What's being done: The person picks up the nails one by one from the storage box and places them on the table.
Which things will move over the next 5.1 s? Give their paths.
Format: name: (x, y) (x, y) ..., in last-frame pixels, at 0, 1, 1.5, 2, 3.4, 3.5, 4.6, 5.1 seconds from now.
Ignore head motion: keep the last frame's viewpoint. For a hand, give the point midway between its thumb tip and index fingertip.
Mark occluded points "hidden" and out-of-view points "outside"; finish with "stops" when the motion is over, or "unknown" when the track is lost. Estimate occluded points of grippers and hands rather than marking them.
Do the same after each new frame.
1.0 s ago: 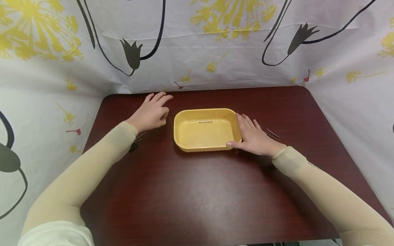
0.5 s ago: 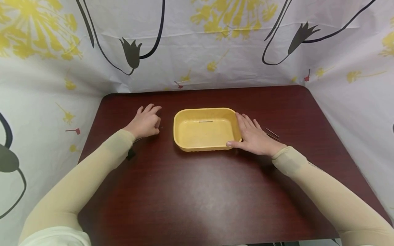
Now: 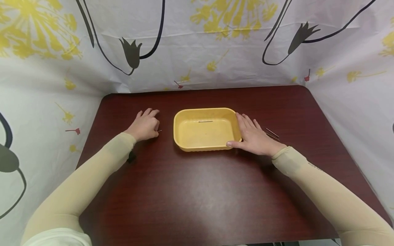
left hand: (159, 133) (165, 118) (182, 111) (199, 112) (214, 119) stops

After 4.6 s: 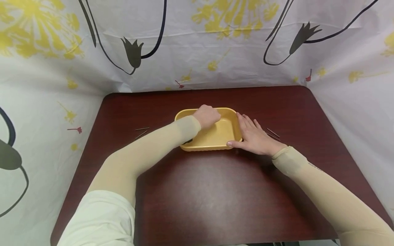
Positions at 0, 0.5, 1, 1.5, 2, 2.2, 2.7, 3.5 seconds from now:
thin metal nail: hidden hidden (217, 122) (213, 121) (205, 119) (200, 120) (179, 120) hidden
left hand: (216, 120) (216, 119) (216, 121) (212, 120) (203, 118) (199, 118) (180, 119) (148, 138)

